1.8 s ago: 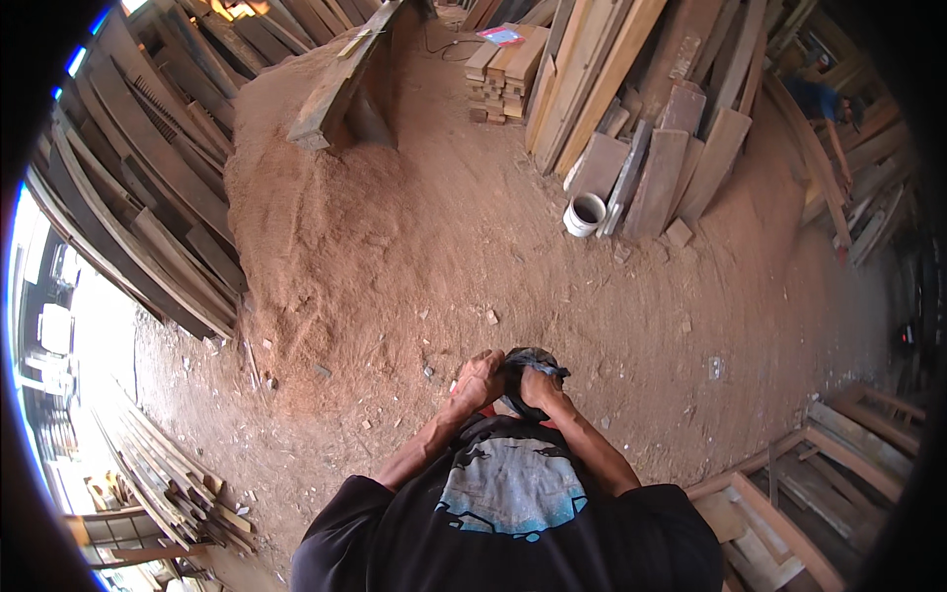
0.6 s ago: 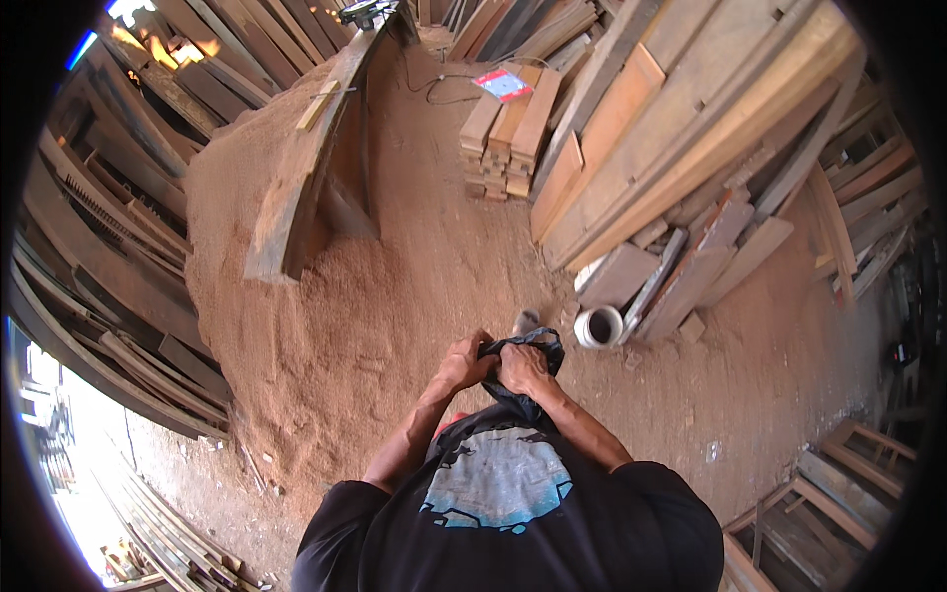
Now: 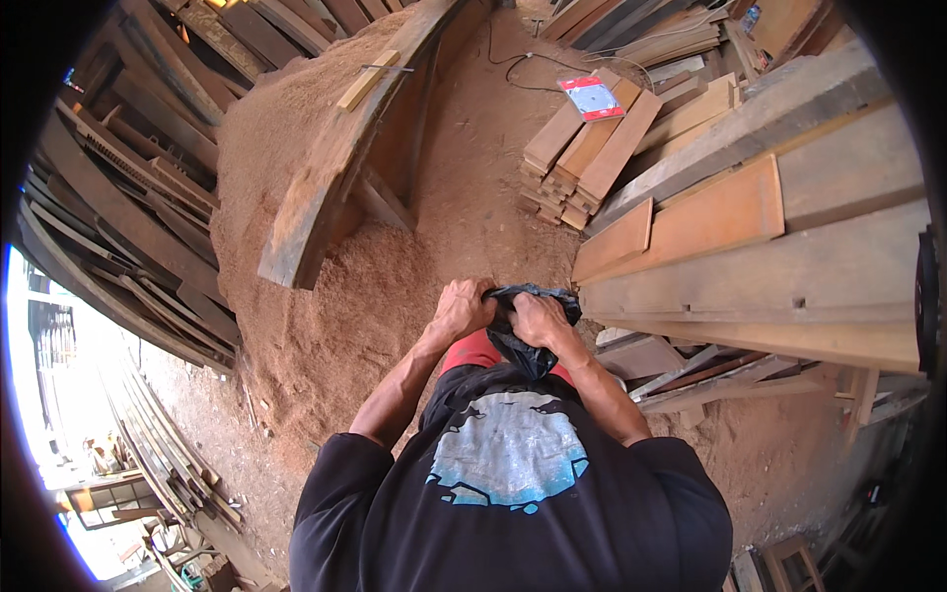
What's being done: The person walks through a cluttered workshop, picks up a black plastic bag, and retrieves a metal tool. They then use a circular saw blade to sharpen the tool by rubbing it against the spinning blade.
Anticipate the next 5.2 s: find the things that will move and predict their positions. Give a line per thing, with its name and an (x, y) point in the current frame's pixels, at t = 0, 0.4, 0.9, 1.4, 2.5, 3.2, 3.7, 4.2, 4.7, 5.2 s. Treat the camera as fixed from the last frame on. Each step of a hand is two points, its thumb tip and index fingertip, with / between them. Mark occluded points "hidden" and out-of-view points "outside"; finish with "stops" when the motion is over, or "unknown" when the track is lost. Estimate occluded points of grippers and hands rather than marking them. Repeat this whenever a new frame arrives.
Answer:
black plastic bag: (521, 326) (526, 245) (496, 151) (500, 110) (463, 35) (454, 19) (458, 2) outside (447, 8) (452, 7)
left hand: (491, 303)/(491, 291) (492, 208)/(502, 200) (476, 138)/(481, 132) (502, 107)/(479, 103) (455, 24)/(470, 19) (448, 6)/(461, 8) outside outside (443, 6)/(451, 11) (451, 5)/(459, 12)
right hand: (514, 316)/(519, 311) (526, 246)/(529, 243) (510, 153)/(512, 148) (510, 98)/(511, 97) (484, 35)/(495, 22) (468, 11)/(468, 19) outside/(474, 7) outside outside outside

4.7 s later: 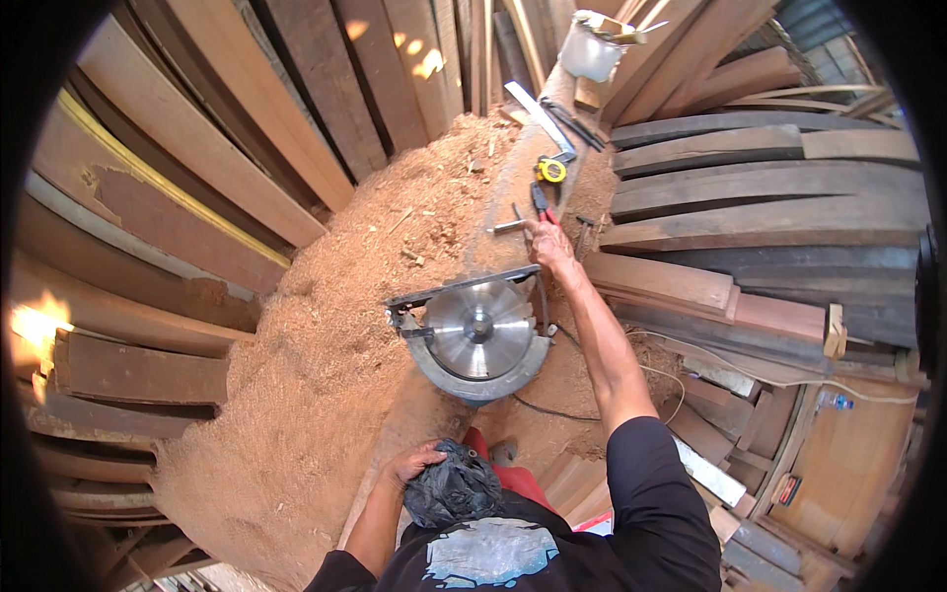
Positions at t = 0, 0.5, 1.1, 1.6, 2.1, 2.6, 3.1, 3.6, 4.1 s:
black plastic bag: (451, 485) (462, 479) (500, 479) (506, 492) (500, 514) (510, 491) (460, 482) (451, 479) (465, 478)
small silver T-shaped wrench: (512, 225) (534, 243) (592, 481) (598, 520) (625, 505) stops
left hand: (444, 456)/(457, 449) (459, 450)/(472, 444) (521, 446)/(526, 448) (527, 467)/(528, 471) (522, 482)/(520, 486) (535, 457)/(542, 459) (476, 452)/(488, 445) (454, 435)/(474, 420) (415, 500)/(426, 500)
right hand: (531, 241)/(522, 228) (541, 257)/(544, 249) (587, 485)/(591, 483) (591, 518)/(590, 518) (592, 491)/(590, 489) (577, 497)/(573, 487) (465, 516)/(471, 503) (458, 517)/(476, 500) (463, 522)/(471, 517)

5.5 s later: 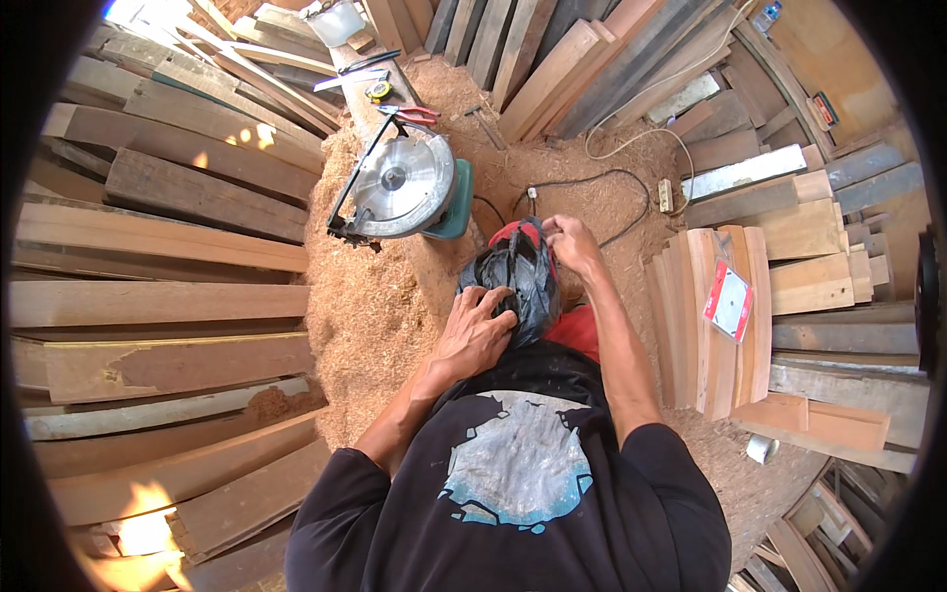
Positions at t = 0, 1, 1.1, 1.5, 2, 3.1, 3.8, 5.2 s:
black plastic bag: (513, 281) (520, 296) (523, 294) (515, 306) (504, 307) (510, 274) (517, 274) (513, 291)
left hand: (507, 335)/(509, 326) (513, 328)/(517, 282) (514, 331)/(514, 285) (485, 348)/(486, 334) (468, 355)/(466, 346) (514, 310)/(515, 301) (509, 303)/(509, 301) (498, 297)/(498, 289)
right hand: (551, 232)/(546, 224) (553, 326)/(560, 279) (545, 340)/(543, 305) (549, 363)/(554, 355) (531, 307)/(529, 295) (524, 313)/(531, 299) (532, 305)/(535, 297) (529, 312)/(538, 294)

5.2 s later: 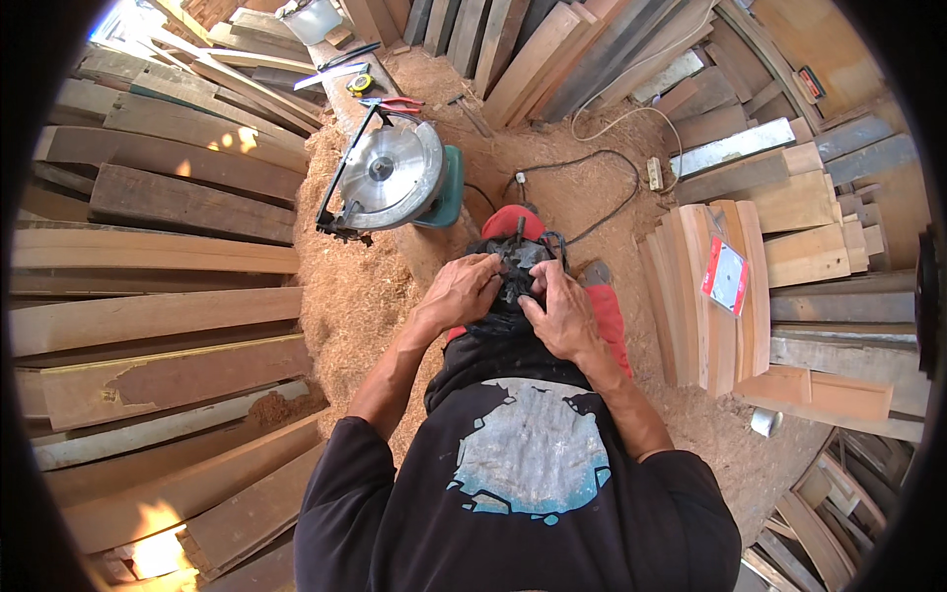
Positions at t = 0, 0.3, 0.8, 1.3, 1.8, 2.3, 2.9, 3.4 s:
black plastic bag: (512, 275) (512, 285) (508, 283) (502, 287) (509, 284) (515, 289) (512, 290) (491, 304)
left hand: (497, 283)/(496, 275) (482, 277)/(482, 265) (471, 265)/(480, 257) (465, 259)/(472, 255) (464, 276)/(468, 259) (431, 310)/(464, 267) (421, 298)/(463, 252) (411, 272)/(445, 243)
right hand: (529, 296)/(538, 277) (545, 305)/(545, 287) (544, 308)/(535, 302) (534, 315)/(538, 305) (540, 312)/(545, 298) (566, 306)/(557, 297) (566, 297)/(553, 284) (500, 287)/(504, 282)

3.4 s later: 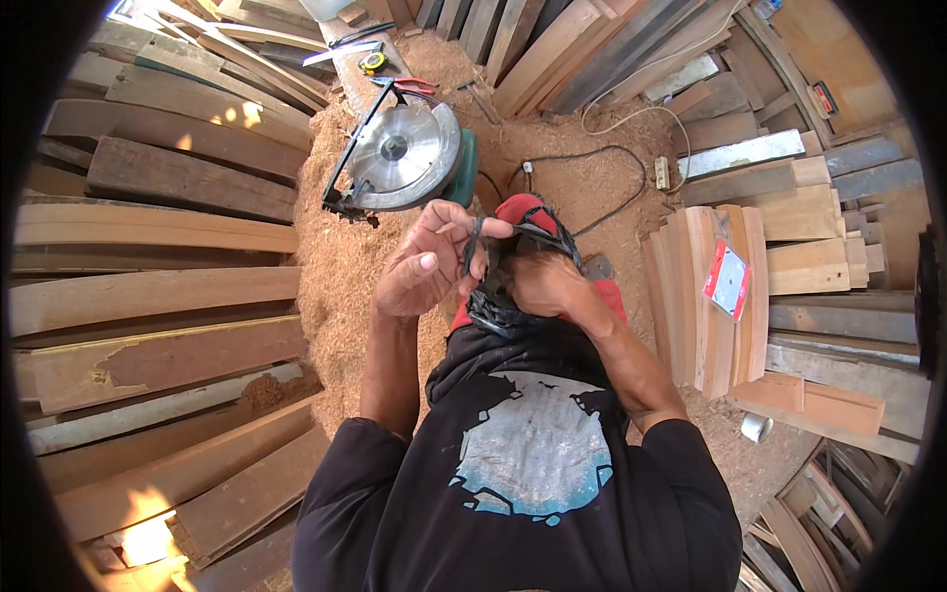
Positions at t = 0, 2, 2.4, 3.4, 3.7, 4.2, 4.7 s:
dark socket wrench with green band: hidden hidden hidden (564, 278) (536, 321) (596, 258) (629, 285)
left hand: (428, 255)/(464, 228) (491, 246)/(484, 226) (491, 240)/(485, 230) (493, 283)/(486, 263) (498, 287)/(492, 260) (497, 293)/(487, 259) (492, 275)/(484, 262)
right hand: (510, 276)/(513, 272) (518, 258)/(529, 256) (516, 264)/(526, 260) (550, 287)/(546, 276) (536, 316)/(535, 301) (632, 236)/(617, 229) (601, 274)/(614, 256)

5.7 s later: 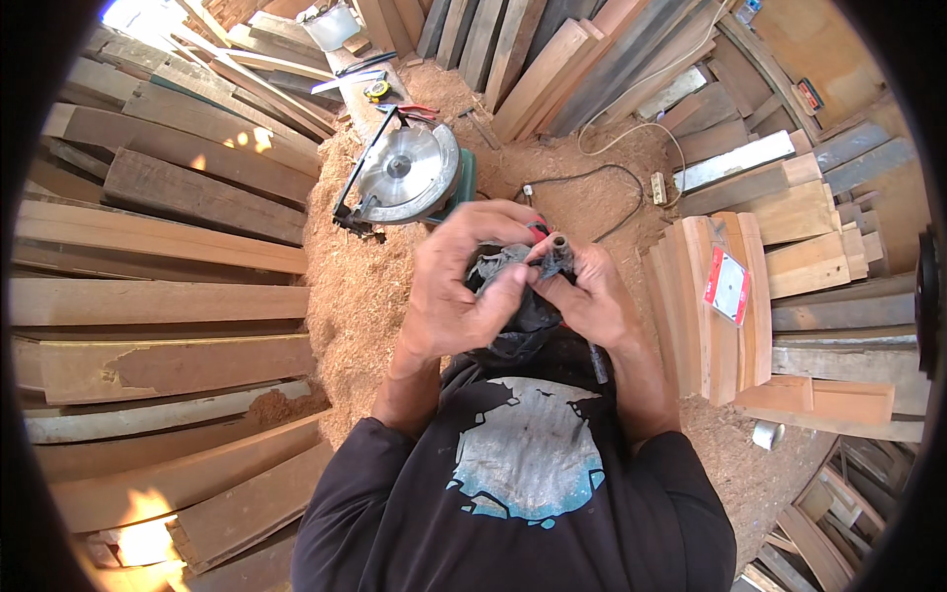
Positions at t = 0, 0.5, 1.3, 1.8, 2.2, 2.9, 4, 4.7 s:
dark socket wrench with green band: (574, 289) (603, 274) (588, 266) (546, 260) (576, 261) (537, 265) (547, 268) (562, 271)
left hand: (530, 283)/(518, 211) (521, 306)/(524, 253) (486, 255)/(502, 252) (537, 285)/(522, 291) (521, 261)/(512, 302) (519, 276)/(511, 262) (525, 282)/(511, 261) (505, 272)/(505, 258)
right hand: (530, 282)/(524, 260) (562, 258)/(558, 260) (567, 269)/(561, 248) (534, 264)/(535, 244) (546, 269)/(549, 253) (515, 283)/(525, 259) (526, 264)/(535, 259) (526, 274)/(521, 261)

